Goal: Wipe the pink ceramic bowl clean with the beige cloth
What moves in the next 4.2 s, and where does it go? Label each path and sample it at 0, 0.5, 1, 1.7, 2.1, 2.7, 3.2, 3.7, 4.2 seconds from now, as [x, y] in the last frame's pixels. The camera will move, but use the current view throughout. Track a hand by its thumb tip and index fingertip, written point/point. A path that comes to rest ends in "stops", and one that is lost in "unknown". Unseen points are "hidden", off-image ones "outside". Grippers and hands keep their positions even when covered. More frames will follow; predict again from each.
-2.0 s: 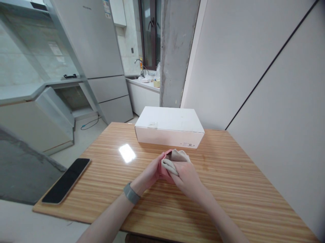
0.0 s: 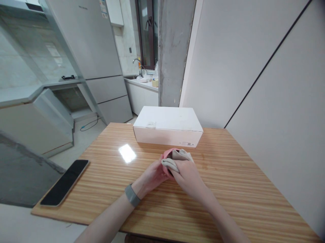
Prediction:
beige cloth: [177, 159] [172, 165] [173, 164] [174, 164] [176, 163] [175, 164] [178, 161] [174, 166] [176, 162]
left hand: [166, 157]/[176, 156] [162, 153]/[174, 156] [161, 150]/[178, 157] [162, 153]/[171, 156] [161, 152]/[177, 156] [162, 153]/[174, 159] [166, 157]/[177, 158] [160, 152]/[176, 161] [164, 154]/[178, 158]
right hand: [168, 165]/[166, 172] [162, 172]/[157, 174] [163, 169]/[156, 171] [164, 167]/[160, 169] [167, 163]/[160, 163] [166, 164]/[159, 162] [171, 160]/[164, 160] [164, 167]/[158, 168] [168, 162]/[160, 160]

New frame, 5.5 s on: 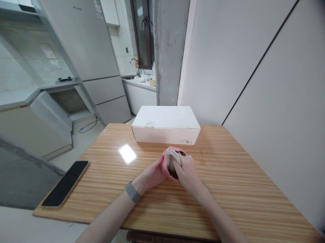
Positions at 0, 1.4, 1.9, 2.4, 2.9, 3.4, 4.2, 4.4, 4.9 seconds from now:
pink ceramic bowl: [171, 161] [168, 160] [163, 162] [165, 167] [168, 160] [164, 154] [168, 160] [165, 157] [156, 153]
beige cloth: [174, 158] [172, 159] [170, 161] [184, 150] [185, 146] [182, 149] [182, 150] [181, 150] [174, 153]
left hand: [165, 155]/[177, 158] [160, 150]/[173, 153] [156, 149]/[166, 151] [155, 148]/[165, 153] [160, 163]/[166, 153] [165, 163]/[158, 143] [155, 155]/[164, 150] [154, 154]/[162, 147] [156, 154]/[150, 142]
right hand: [172, 157]/[165, 159] [169, 158]/[163, 163] [170, 164]/[163, 165] [190, 145]/[183, 151] [190, 145]/[182, 148] [186, 148]/[181, 158] [187, 148]/[180, 157] [184, 149]/[178, 155] [179, 151]/[172, 151]

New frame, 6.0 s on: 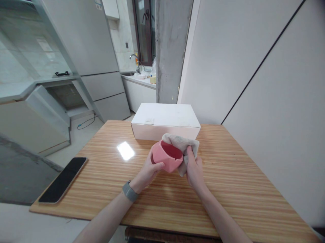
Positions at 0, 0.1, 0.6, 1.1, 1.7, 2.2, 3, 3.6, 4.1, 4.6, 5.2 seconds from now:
left hand: [165, 163]/[161, 143] [166, 162]/[159, 141] [164, 158]/[155, 138] [156, 149]/[160, 140] [161, 159]/[158, 142] [162, 157]/[152, 139] [162, 161]/[162, 144] [165, 165]/[159, 140] [165, 161]/[155, 138] [158, 155]/[160, 141] [168, 163]/[154, 140]
right hand: [187, 146]/[180, 153] [187, 147]/[178, 152] [185, 147]/[177, 151] [190, 147]/[182, 149] [189, 147]/[180, 150] [183, 148]/[175, 148] [193, 146]/[185, 152] [191, 146]/[182, 152] [187, 147]/[179, 150] [189, 147]/[182, 147] [185, 147]/[177, 146]

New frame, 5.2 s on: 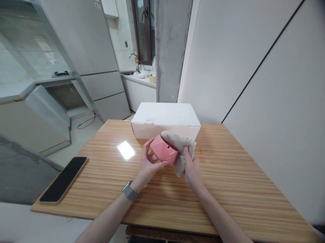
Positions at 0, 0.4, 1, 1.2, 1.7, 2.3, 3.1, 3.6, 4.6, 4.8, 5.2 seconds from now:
left hand: [168, 163]/[154, 140] [162, 157]/[156, 141] [156, 154]/[161, 142] [153, 150]/[157, 140] [160, 153]/[151, 137] [156, 149]/[153, 138] [159, 155]/[157, 140] [165, 159]/[154, 138] [157, 153]/[155, 140] [155, 150]/[155, 140] [155, 148]/[156, 139]
right hand: [185, 146]/[177, 145] [187, 146]/[180, 144] [194, 142]/[186, 140] [187, 144]/[176, 142] [186, 145]/[176, 143] [188, 144]/[180, 142] [186, 145]/[177, 143] [186, 145]/[177, 143] [185, 145]/[177, 143] [186, 146]/[178, 143] [187, 145]/[181, 142]

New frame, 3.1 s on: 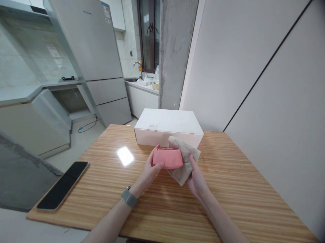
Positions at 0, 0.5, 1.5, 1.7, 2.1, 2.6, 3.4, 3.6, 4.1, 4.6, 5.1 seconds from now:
left hand: [163, 162]/[160, 146] [168, 166]/[157, 145] [161, 160]/[158, 146] [158, 156]/[158, 146] [158, 155]/[159, 145] [163, 166]/[163, 147] [157, 155]/[156, 144] [160, 158]/[159, 144] [163, 167]/[159, 145] [164, 164]/[156, 144] [161, 161]/[157, 144]

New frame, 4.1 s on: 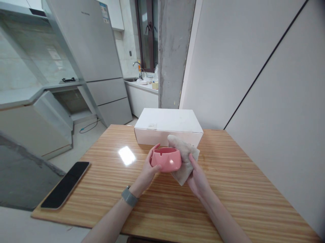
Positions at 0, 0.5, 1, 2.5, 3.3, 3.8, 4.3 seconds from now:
left hand: [162, 166]/[158, 144] [164, 163]/[155, 144] [161, 160]/[157, 144] [160, 158]/[156, 143] [163, 163]/[155, 148] [162, 160]/[152, 147] [163, 159]/[154, 143]

